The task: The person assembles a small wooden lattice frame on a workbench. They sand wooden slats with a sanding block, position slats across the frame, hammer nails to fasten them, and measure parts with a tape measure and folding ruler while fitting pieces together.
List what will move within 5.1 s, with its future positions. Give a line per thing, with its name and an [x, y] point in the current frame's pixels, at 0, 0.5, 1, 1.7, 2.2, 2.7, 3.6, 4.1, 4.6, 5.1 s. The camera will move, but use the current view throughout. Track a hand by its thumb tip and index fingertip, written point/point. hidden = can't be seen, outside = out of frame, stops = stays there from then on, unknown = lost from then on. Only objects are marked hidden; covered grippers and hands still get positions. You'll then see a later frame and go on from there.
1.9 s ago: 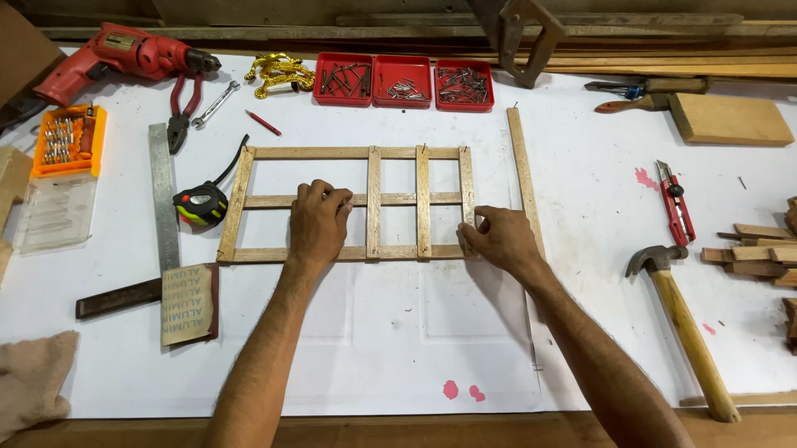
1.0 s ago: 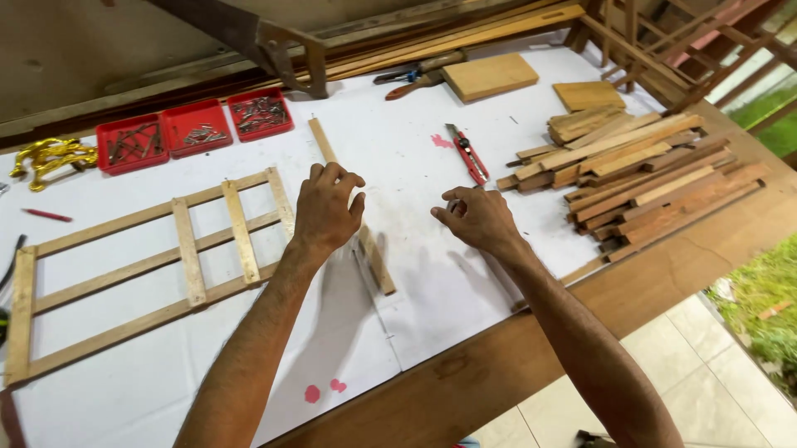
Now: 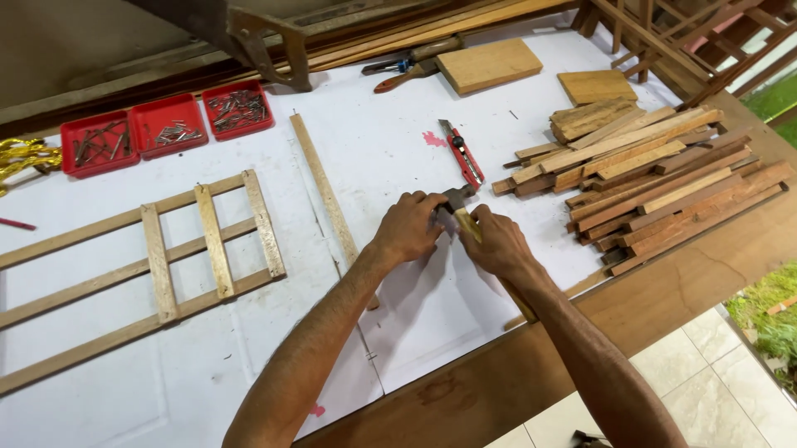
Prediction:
claw hammer with wooden handle: [493, 255] [380, 254] [329, 241] [328, 241] [361, 241] [470, 267] [542, 276] stops
left hand: [441, 230]/[443, 200] [290, 226]/[276, 191] [269, 257]/[251, 213] [267, 256]/[251, 211] [268, 256]/[252, 216] [399, 262]/[402, 199] [457, 259]/[461, 218] [273, 289]/[256, 240] outside outside
right hand: [460, 232]/[475, 222] [336, 225]/[344, 228] [281, 221]/[290, 221] [273, 221]/[285, 223] [304, 215]/[314, 216] [433, 254]/[444, 241] [469, 246]/[477, 228] [281, 287]/[283, 263] [37, 394]/[34, 369] outside

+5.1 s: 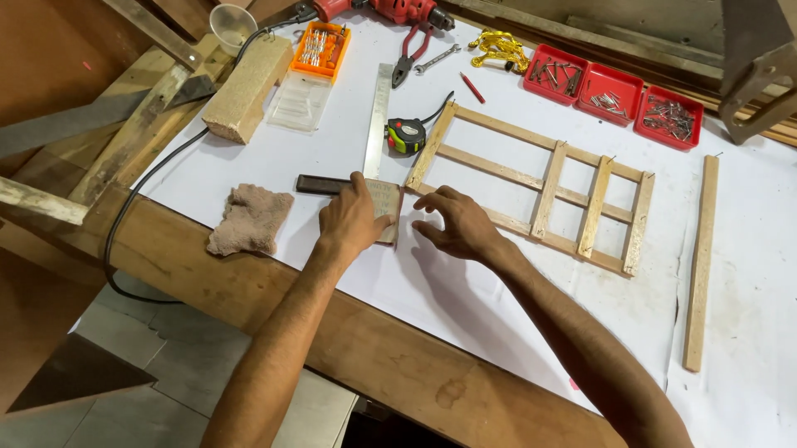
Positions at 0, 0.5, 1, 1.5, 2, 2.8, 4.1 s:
folded sandpaper, maroon with printed beige back: [382, 210] [433, 224] [642, 259] outside [759, 295] [715, 272] [709, 273]
long loose wooden slat: [701, 259] [701, 259] [701, 259] [701, 259] [701, 259] [701, 259] [692, 321]
left hand: [391, 222]/[351, 177] [443, 216]/[425, 191] [687, 256]/[663, 216] outside [749, 287]/[794, 289] [681, 276]/[708, 258] [678, 289]/[705, 269]
right hand: [417, 227]/[419, 208] [464, 203]/[450, 200] [710, 255]/[679, 260] outside outside [725, 299]/[720, 270] [733, 306]/[717, 277]

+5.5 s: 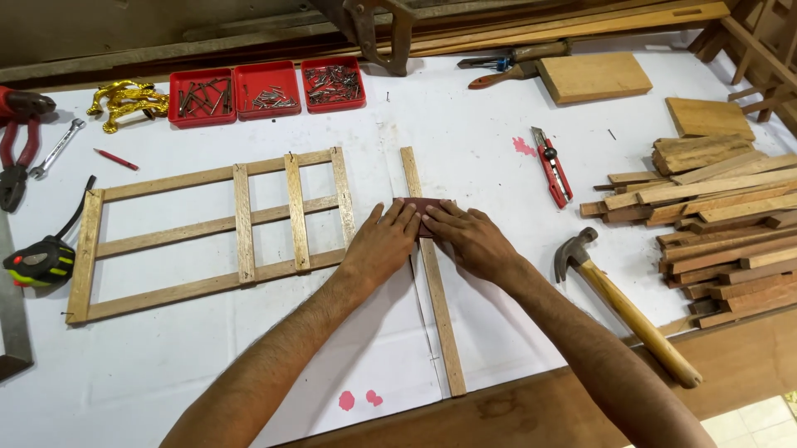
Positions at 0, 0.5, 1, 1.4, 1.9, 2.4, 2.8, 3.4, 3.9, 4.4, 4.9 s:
folded sandpaper, maroon with printed beige back: [422, 214] [413, 162] [466, 147] [474, 143] [474, 143] [474, 143] [484, 156] [458, 190] [414, 230] [376, 215] [375, 219]
long loose wooden slat: [433, 270] [434, 260] [430, 272] [432, 268] [416, 211] [415, 219] stops
left hand: [402, 238]/[414, 214] [395, 184]/[404, 161] [389, 194]/[390, 164] [418, 247]/[412, 199] [404, 214]/[395, 155] [406, 204]/[391, 143] [421, 190]/[413, 137] [437, 211]/[429, 196] [372, 225]/[366, 232] [369, 199]/[344, 215] [360, 189]/[350, 200]
right hand: [437, 241]/[427, 219] [426, 187]/[415, 164] [472, 180]/[472, 150] [422, 231]/[426, 204] [401, 174]/[407, 164] [414, 155]/[421, 137] [483, 169]/[499, 147] [468, 201]/[475, 196] [423, 225]/[422, 207] [405, 227]/[408, 223] [379, 248]/[366, 236]

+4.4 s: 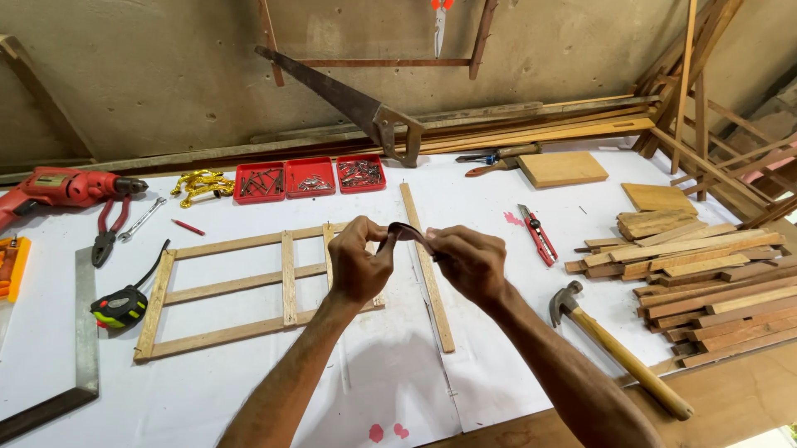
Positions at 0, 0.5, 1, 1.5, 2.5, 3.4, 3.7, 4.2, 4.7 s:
folded sandpaper, maroon with printed beige back: [406, 235] [402, 244] [432, 248] [429, 257] [422, 244] [426, 262] [427, 263] [418, 230] [426, 270]
left hand: [398, 230]/[381, 241] [387, 229]/[380, 237] [406, 235]/[398, 234] [421, 253]/[419, 238] [402, 262]/[409, 248] [418, 285]/[414, 268] [413, 282]/[413, 267] [409, 250]/[408, 235] [417, 292]/[414, 275]
right hand: [425, 244]/[428, 239] [405, 265]/[398, 253] [433, 268]/[437, 213] [445, 272]/[435, 256] [431, 264]/[423, 247] [434, 283]/[427, 265] [434, 285]/[426, 264] [425, 251]/[418, 233] [435, 292]/[428, 273]

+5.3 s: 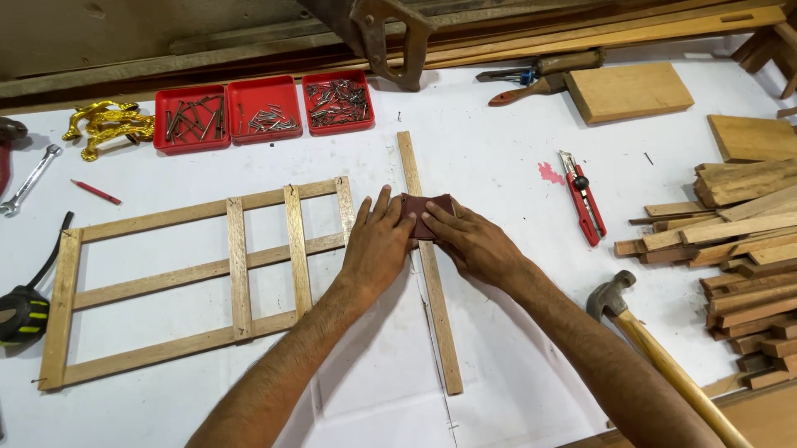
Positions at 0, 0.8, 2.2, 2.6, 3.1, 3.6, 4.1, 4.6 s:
folded sandpaper, maroon with printed beige back: [425, 214] [427, 236] [440, 283] [435, 259] [421, 188] [437, 267] [433, 232] [429, 201]
left hand: [415, 241]/[409, 217] [418, 268]/[411, 238] [423, 304]/[429, 292] [423, 275]/[420, 268] [408, 210]/[410, 199] [427, 296]/[428, 276] [421, 256]/[420, 241] [417, 225]/[416, 211]
right hand: [435, 244]/[426, 213] [439, 263]/[426, 238] [466, 311]/[443, 292] [441, 285]/[434, 262] [425, 215]/[418, 197] [465, 295]/[438, 273] [438, 260]/[431, 233] [433, 229]/[427, 203]

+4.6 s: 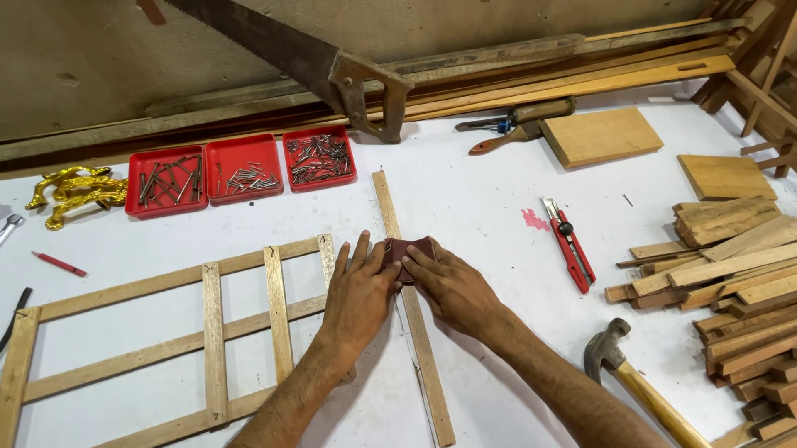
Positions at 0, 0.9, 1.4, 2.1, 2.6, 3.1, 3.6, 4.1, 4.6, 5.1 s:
folded sandpaper, maroon with printed beige back: [408, 258] [343, 341] [250, 434] [272, 381] [314, 341] [509, 303] [562, 273] [548, 273] [525, 283] [525, 283]
left hand: [397, 284]/[396, 269] [328, 337]/[305, 314] [185, 407]/[191, 389] [210, 364]/[266, 349] [267, 328]/[298, 327] [472, 272]/[467, 282] [536, 248]/[531, 240] [528, 247]/[522, 239] [458, 267]/[448, 246] [387, 331]/[376, 268]
right hand: [414, 287]/[407, 259] [393, 309]/[384, 297] [296, 358]/[287, 373] [302, 367]/[291, 393] [346, 340]/[342, 340] [552, 298]/[525, 298] [591, 290]/[593, 297] [565, 289]/[580, 298] [527, 281]/[544, 273] [405, 322]/[399, 284]

